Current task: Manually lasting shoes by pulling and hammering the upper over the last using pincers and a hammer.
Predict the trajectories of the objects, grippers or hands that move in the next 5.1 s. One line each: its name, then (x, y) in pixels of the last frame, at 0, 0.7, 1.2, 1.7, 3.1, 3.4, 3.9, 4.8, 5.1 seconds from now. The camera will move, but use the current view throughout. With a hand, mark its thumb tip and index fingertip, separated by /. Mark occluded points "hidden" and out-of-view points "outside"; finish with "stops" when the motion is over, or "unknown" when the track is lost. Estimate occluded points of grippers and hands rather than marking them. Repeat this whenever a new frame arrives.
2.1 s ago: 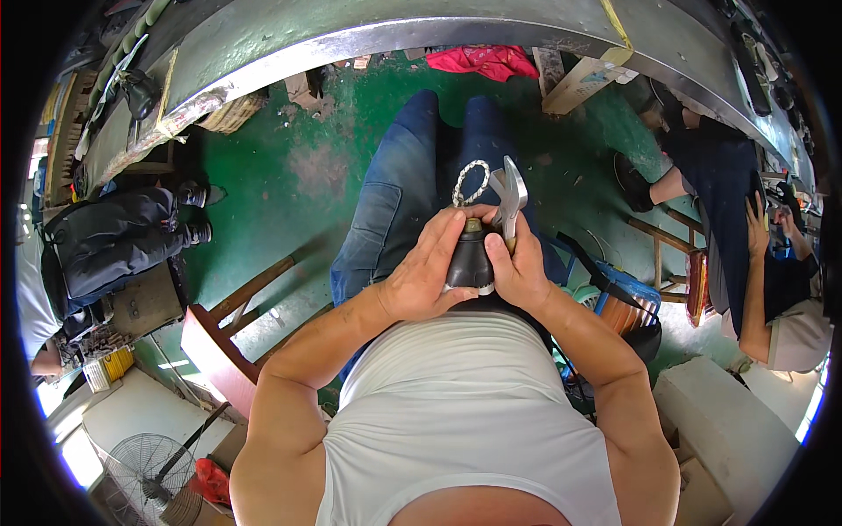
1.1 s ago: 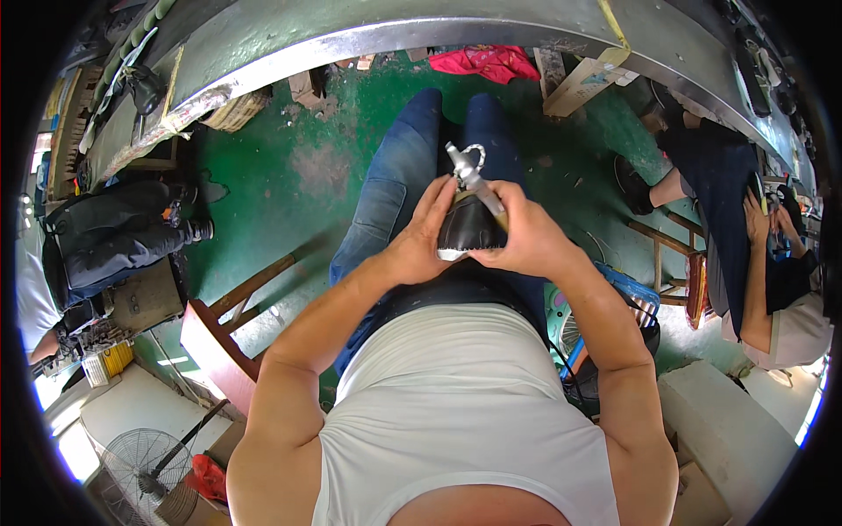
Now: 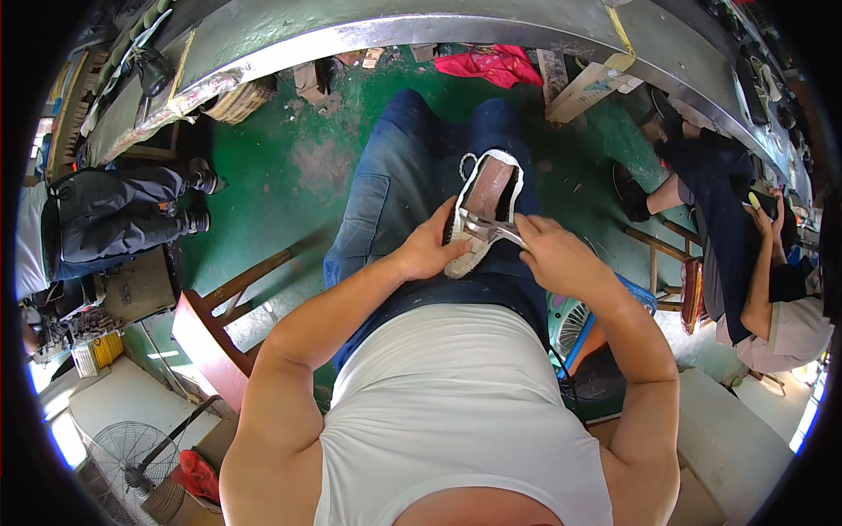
metal lasting pincers with hammer head: (497, 231) (488, 216) (521, 191) (498, 197) (509, 219) (507, 201) (487, 214) (494, 214) (517, 200)
black and olive shoe on a last: (483, 210) (477, 205) (482, 206) (479, 210) (479, 214) (475, 215) (462, 217) (468, 218) (471, 220)
left hand: (464, 248)/(457, 199) (438, 193)/(444, 190) (469, 217)/(477, 182) (459, 236)/(443, 200) (472, 200)/(464, 203) (457, 179)/(465, 183) (457, 181)/(458, 177) (471, 181)/(466, 174) (475, 180)/(445, 178)
right hand: (523, 248)/(522, 226) (507, 243)/(511, 223) (521, 220)/(527, 219) (500, 233)/(510, 229) (521, 249)/(515, 250) (525, 228)/(538, 224) (488, 241)/(496, 249) (495, 238)/(495, 247) (529, 229)/(536, 235)

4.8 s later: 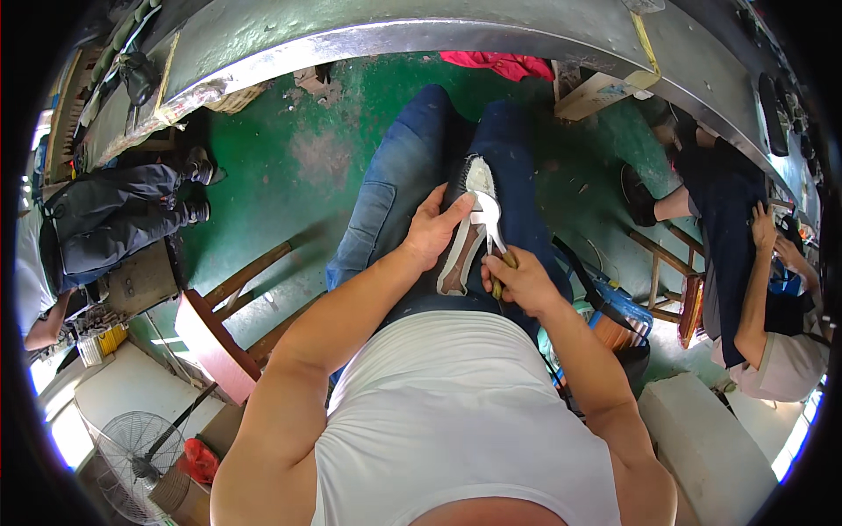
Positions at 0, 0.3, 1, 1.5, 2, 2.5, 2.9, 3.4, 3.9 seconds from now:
metal lasting pincers with hammer head: (492, 230) (516, 220) (518, 225) (515, 272) (516, 280) (540, 201) (717, 59) (707, 60) (707, 72)
black and olive shoe on a last: (467, 224) (469, 226) (467, 228) (480, 229) (479, 227) (474, 223) (497, 6) outside outside
left hand: (469, 197)/(465, 185) (474, 194)/(444, 185) (482, 209)/(457, 194) (482, 238)/(457, 191) (472, 259)/(439, 204) (471, 262)/(440, 200) (485, 6)/outside outside outside
right hand: (491, 257)/(491, 265) (526, 253)/(533, 257) (525, 255)/(536, 261) (526, 292)/(533, 281) (531, 301)/(537, 297) (549, 215)/(547, 231) (713, 75)/(725, 77) (708, 73)/(721, 77) (710, 85)/(724, 86)

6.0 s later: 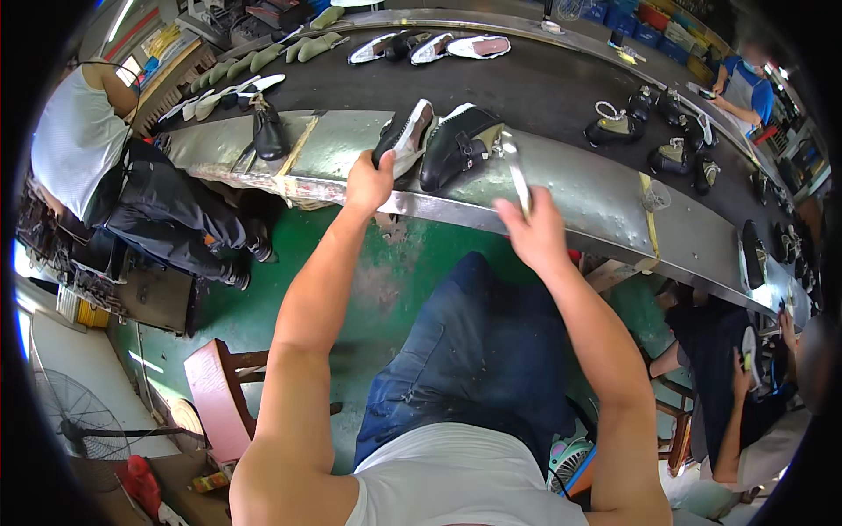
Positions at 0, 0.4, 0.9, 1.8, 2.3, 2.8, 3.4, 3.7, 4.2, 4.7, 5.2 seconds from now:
metal lasting pincers with hammer head: (518, 178) (465, 136) (547, 339) (513, 352) (514, 424) (514, 424) (514, 424) (514, 424) (514, 424) (514, 422) (532, 403)
black and olive shoe on a last: (459, 145) (456, 143) (501, 328) (493, 367) (518, 356) (503, 393) (507, 385) (508, 381) (505, 361) (517, 357) (516, 370)
black and olive shoe on a last: (404, 138) (388, 160) stops
left hand: (390, 155)/(377, 162) (415, 230)/(400, 205) (503, 280)/(495, 251) (493, 329)/(495, 308) (505, 363)/(517, 323) (495, 348)/(513, 358) (502, 332)/(514, 348) (506, 328)/(514, 345) (486, 278)/(493, 289) (501, 346)/(498, 331) (487, 396)/(492, 351)
right hand: (501, 206)/(530, 197) (461, 170)/(485, 157) (534, 377)/(543, 358) (516, 372)/(521, 368) (543, 390)/(521, 396) (520, 373)/(502, 386) (511, 395)/(525, 357) (503, 403)/(518, 357) (512, 380)/(529, 339) (533, 440)/(540, 403) (541, 428)/(540, 411)

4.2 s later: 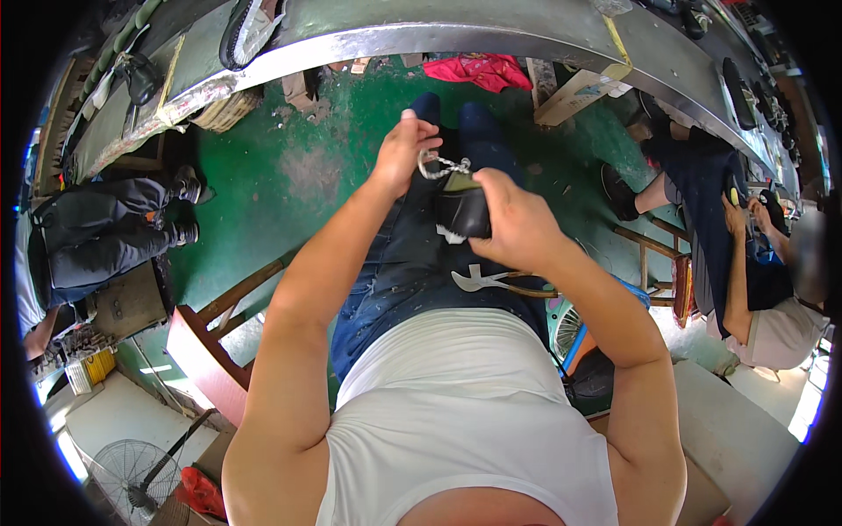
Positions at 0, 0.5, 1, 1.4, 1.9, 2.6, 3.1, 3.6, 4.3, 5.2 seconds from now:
metal lasting pincers with hammer head: (496, 281) (495, 283) (511, 256) (484, 249) (507, 222) (504, 204) (535, 219) (533, 233) (509, 227) (493, 221)
black and olive shoe on a last: (463, 208) (478, 200) (482, 217) (473, 216) (483, 210) (470, 212) (466, 198) (467, 210) (480, 223) (470, 219)
left hand: (416, 116)/(432, 129) (455, 191)/(449, 174) (456, 257)/(449, 201) (440, 213)/(443, 205) (462, 224)/(461, 194) (459, 240)/(447, 199) (437, 239)/(441, 175) (474, 207)/(464, 183) (453, 209)/(458, 201) (464, 215)/(457, 178)
right hand: (478, 230)/(485, 173) (523, 301)/(522, 254) (529, 285)/(524, 264) (510, 272)/(511, 259) (530, 246)/(526, 216) (515, 223)/(527, 225) (530, 243)/(527, 255) (535, 267)/(537, 264) (523, 254)/(534, 252) (491, 247)/(493, 257)

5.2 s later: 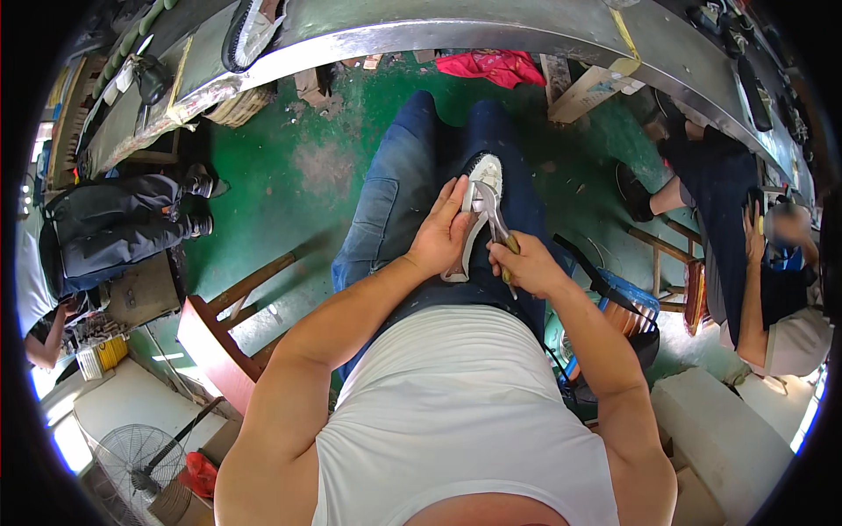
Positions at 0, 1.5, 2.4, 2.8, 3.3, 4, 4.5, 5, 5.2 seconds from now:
metal lasting pincers with hammer head: (495, 220) (531, 212) (526, 214) (530, 214) (526, 215) (530, 201) (522, 227) (548, 177) (503, 220)
black and olive shoe on a last: (472, 217) (464, 214) outside stops
black and olive shoe on a last: (254, 32) (254, 32) (254, 32) (264, 35) outside outside (445, 214) (453, 224) (453, 219)
left hand: (467, 213)/(460, 175) (447, 239)/(440, 198) outside outside outside outside (446, 189)/(437, 140) (446, 186)/(457, 149) (453, 176)/(459, 146)
right hand: (493, 247)/(495, 257) (528, 233)/(525, 242) (535, 222)/(520, 237) (535, 223)/(520, 236) (532, 227)/(518, 240) (537, 210)/(523, 224) (518, 258)/(518, 254) (521, 213)/(512, 206) (502, 255)/(497, 248)

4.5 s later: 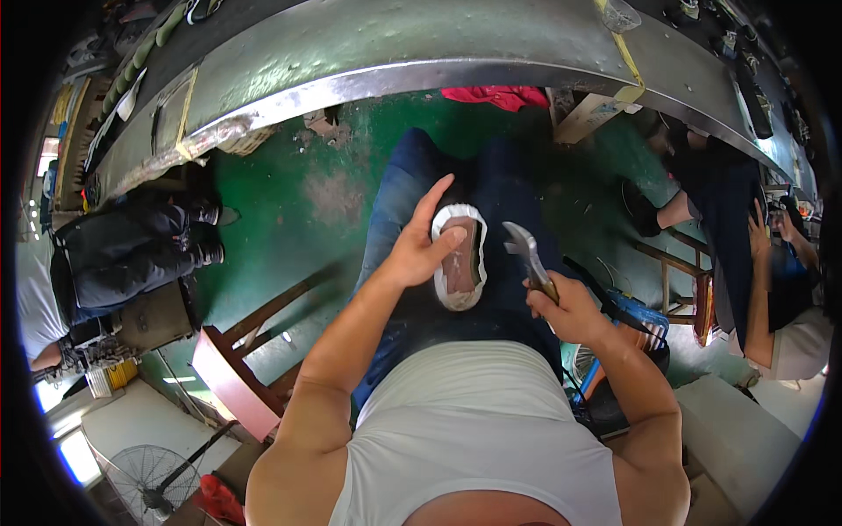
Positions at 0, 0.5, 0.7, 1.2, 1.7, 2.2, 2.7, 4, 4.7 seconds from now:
metal lasting pincers with hammer head: (533, 263) (557, 219) (515, 260) (513, 249) (513, 239) (500, 238) (525, 224) (541, 182) (547, 252)
black and olive shoe on a last: (458, 255) (466, 266) (465, 261) (470, 258) (479, 253) (469, 253) (475, 254) (498, 266) (489, 260)
left hand: (458, 232)/(447, 183) (458, 229)/(467, 192) (465, 220)/(469, 188) (472, 231)/(470, 186) (483, 236)/(485, 184) (469, 208)/(475, 182) (479, 204)/(482, 183) (500, 240)/(480, 217) (470, 293)/(478, 246)
right hand: (530, 294)/(530, 289) (532, 257)/(523, 248) (514, 294)/(510, 286) (512, 273)/(508, 270) (511, 270)/(507, 269) (499, 261)/(504, 264) (522, 247)/(524, 260) (517, 201)/(539, 209) (540, 288)/(549, 272)

